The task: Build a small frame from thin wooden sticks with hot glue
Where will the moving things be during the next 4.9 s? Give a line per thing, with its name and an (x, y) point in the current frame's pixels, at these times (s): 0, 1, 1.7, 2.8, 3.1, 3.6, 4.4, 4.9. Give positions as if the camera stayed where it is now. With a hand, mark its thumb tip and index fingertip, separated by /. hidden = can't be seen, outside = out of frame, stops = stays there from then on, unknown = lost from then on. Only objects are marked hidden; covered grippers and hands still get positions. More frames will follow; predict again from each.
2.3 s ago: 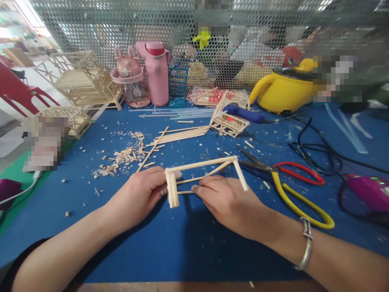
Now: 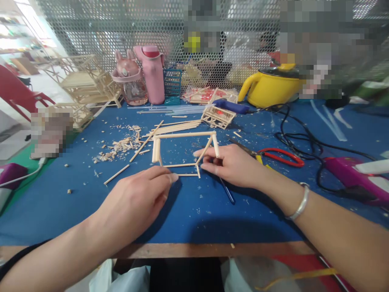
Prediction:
wooden stick frame: (184, 152) (188, 151) (181, 137) (178, 158) stops
short wooden stick: (185, 175) (178, 177) (178, 164) (173, 178) (174, 176) (174, 175) (180, 177) (179, 176)
left hand: (163, 186)/(176, 181) (162, 164)/(165, 163) (164, 159)/(166, 162) (163, 180)/(161, 179) (165, 182)/(168, 172) (164, 177)/(167, 175) (167, 177)/(164, 180) (167, 177)/(164, 179)
right hand: (203, 163)/(196, 161) (191, 175)/(191, 178) (194, 167)/(189, 168) (190, 179)/(187, 184) (191, 180)/(188, 184) (191, 179)/(188, 183) (194, 188)/(188, 172) (197, 180)/(194, 179)

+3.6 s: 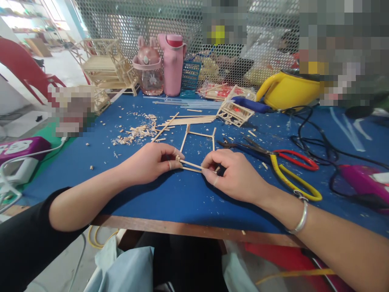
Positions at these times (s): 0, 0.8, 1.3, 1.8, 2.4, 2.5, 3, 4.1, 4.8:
left hand: (183, 164)/(184, 163) (187, 165)/(181, 167) (186, 165)/(181, 167) (183, 166)/(180, 167) (185, 167)/(180, 168) (186, 168)/(178, 168) (186, 170)/(180, 166) (182, 168)/(180, 167) (182, 173)/(181, 164)
right hand: (208, 169)/(205, 173) (210, 178)/(206, 163) (214, 171)/(211, 170) (213, 169)/(211, 171) (230, 162)/(216, 149) (229, 151)/(220, 147) (207, 171)/(207, 170) (210, 172)/(208, 171) (209, 169)/(207, 172)

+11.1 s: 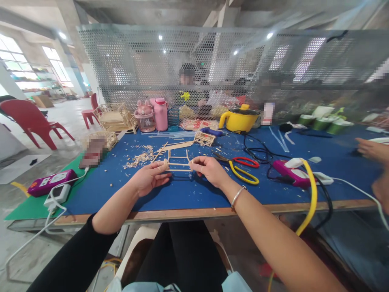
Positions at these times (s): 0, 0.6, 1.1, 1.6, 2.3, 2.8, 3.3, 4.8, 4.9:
wooden stick frame: (179, 161) (171, 167) (172, 166) (171, 167) (171, 165) (170, 154) (160, 147) (175, 163) (175, 163)
short wooden stick: (179, 164) (175, 172) (174, 172) (172, 172) (171, 177) (204, 138) (203, 138) (173, 172) (173, 172)
left hand: (170, 165)/(169, 165) (163, 172)/(166, 172) (161, 173)/(162, 171) (161, 171)/(162, 171) (167, 172)/(168, 171) (158, 160)/(160, 159) (147, 156)/(150, 155) (168, 171)/(171, 171) (168, 171)/(171, 171)
right hand: (189, 165)/(191, 167) (186, 170)/(188, 174) (186, 171)/(184, 172) (182, 175)/(178, 168) (171, 182)/(173, 181) (202, 141)/(202, 140) (201, 145)/(202, 148) (178, 172)/(174, 175) (178, 172)/(174, 175)

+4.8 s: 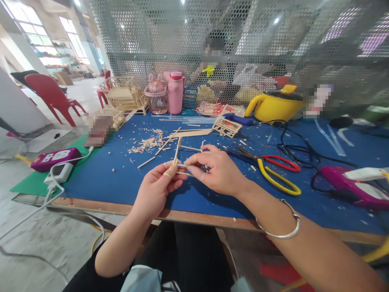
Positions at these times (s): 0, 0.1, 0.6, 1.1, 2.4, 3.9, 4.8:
wooden stick frame: (189, 155) (189, 155) (189, 154) (188, 153) (183, 150) (190, 147) (177, 137)
short wooden stick: (185, 165) (186, 166) (186, 167) (189, 165) (186, 162) (200, 157) (208, 138)
red and yellow scissors: (266, 167) (266, 167) (266, 167) (266, 167) (266, 167) (271, 158) (281, 158)
left hand: (179, 165)/(182, 164) (179, 165)/(182, 164) (181, 166)/(182, 167) (177, 163)/(178, 166) (175, 163)/(175, 163) (195, 157)/(192, 163) (213, 141)/(212, 148)
right hand: (191, 167)/(187, 170) (192, 167)/(187, 170) (189, 168)/(184, 171) (210, 159)/(204, 144) (203, 162)/(202, 163) (260, 162)/(269, 163) (258, 165)/(254, 147)

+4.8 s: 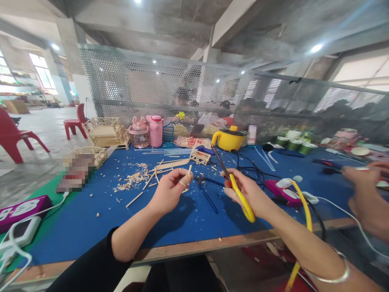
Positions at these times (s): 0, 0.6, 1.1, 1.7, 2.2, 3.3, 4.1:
short wooden stick: (189, 173) (192, 181) (191, 184) (191, 182) (191, 182) (189, 182) (191, 185)
red and yellow scissors: (232, 183) (218, 193) (219, 194) (219, 192) (217, 191) (214, 192) (217, 194)
left hand: (193, 175)/(193, 179) (194, 181)/(198, 189) (194, 184)/(196, 194) (192, 181)/(194, 190) (195, 184)/(194, 190) (191, 183)/(197, 190) (195, 188)/(193, 200)
right hand: (224, 188)/(219, 174) (205, 200)/(203, 178) (206, 202)/(204, 180) (206, 196)/(205, 181) (204, 193)/(211, 186) (200, 200)/(209, 185) (202, 208)/(207, 185)

